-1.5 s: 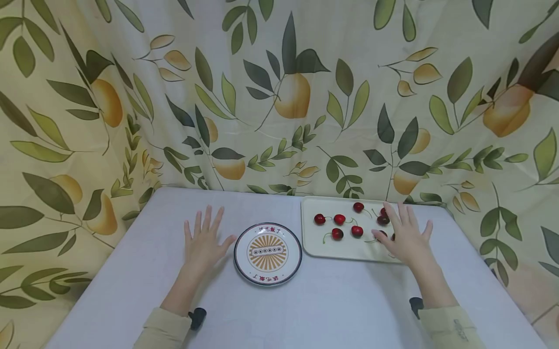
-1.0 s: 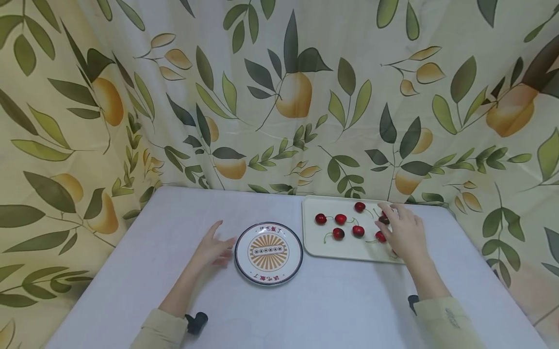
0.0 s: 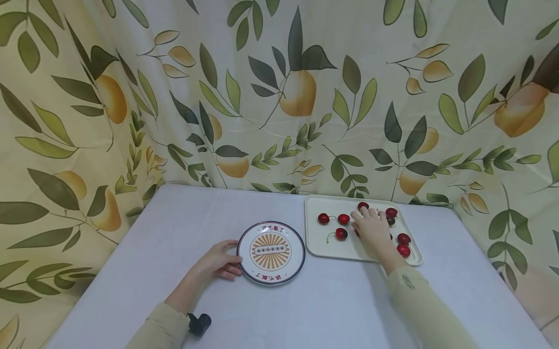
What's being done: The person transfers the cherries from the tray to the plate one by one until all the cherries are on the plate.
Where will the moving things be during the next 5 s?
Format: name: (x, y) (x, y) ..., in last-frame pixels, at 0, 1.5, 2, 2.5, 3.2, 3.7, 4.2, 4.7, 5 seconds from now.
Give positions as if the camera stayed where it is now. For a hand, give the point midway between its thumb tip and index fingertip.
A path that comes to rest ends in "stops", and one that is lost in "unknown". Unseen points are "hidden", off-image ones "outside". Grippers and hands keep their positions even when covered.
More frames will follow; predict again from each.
red cherry: (343, 219) (341, 212) (314, 209) (281, 220) (262, 232) stops
right hand: (361, 220) (357, 216) (332, 215) (301, 225) (282, 234) (280, 234) (286, 228) (318, 223) (337, 224)

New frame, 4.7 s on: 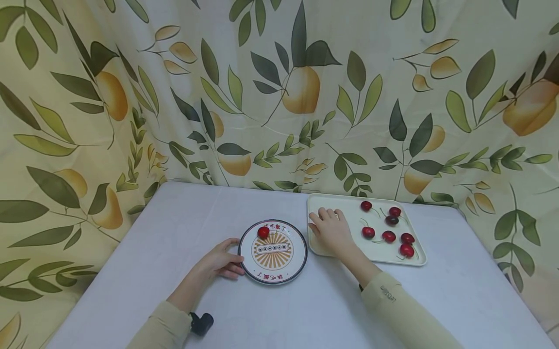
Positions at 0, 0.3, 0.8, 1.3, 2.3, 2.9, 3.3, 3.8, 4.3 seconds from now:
right hand: (320, 222) (340, 224) (367, 232) (390, 245) (416, 256) (431, 258) (437, 257) (438, 257) (431, 248)

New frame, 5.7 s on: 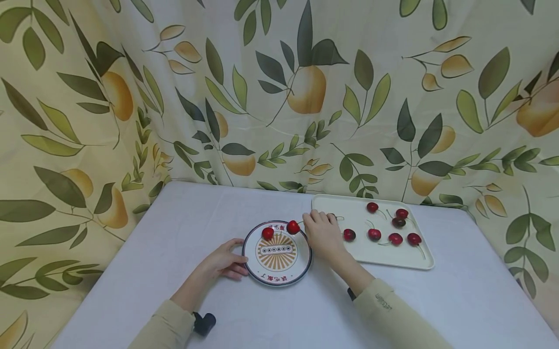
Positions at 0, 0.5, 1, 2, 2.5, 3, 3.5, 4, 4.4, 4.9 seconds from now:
red cherry: (293, 227) (271, 236) (264, 240) (257, 247) stops
right hand: (315, 223) (292, 230) (282, 235) (277, 242) (288, 233) (320, 231) (358, 228) (396, 228) (420, 237) (429, 246)

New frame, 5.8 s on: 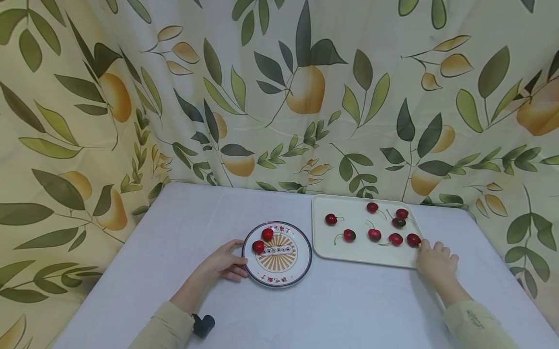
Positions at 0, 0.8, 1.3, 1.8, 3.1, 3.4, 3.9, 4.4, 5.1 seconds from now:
red cherry: (413, 239) (404, 223) (367, 214) (322, 216) (275, 244) (276, 242) (282, 238) stops
right hand: (434, 249) (424, 232) (388, 221) (343, 224) (296, 244) (295, 243) (309, 234) (346, 223) (391, 228)

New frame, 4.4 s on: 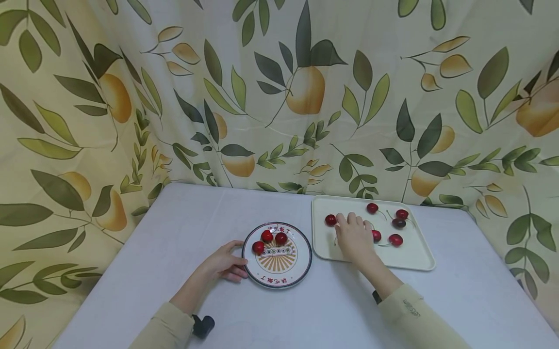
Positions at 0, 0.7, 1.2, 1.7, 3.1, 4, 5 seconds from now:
red cherry: (396, 239) (396, 239) (396, 239) (398, 238) (398, 240) (384, 217) (310, 226)
right hand: (346, 224) (391, 228) (401, 236) (410, 239) (415, 249) (401, 226) (330, 234)

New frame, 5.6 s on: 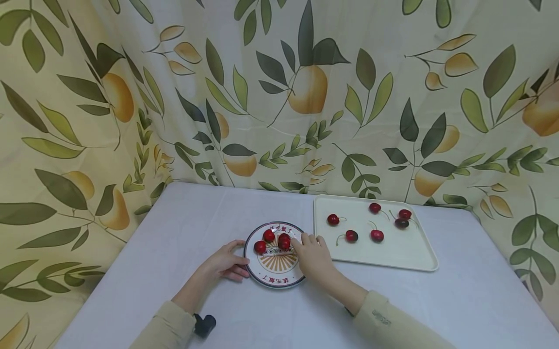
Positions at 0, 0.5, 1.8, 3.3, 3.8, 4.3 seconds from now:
right hand: (306, 249) (302, 255) (314, 240) (413, 219) (422, 218) (423, 220)

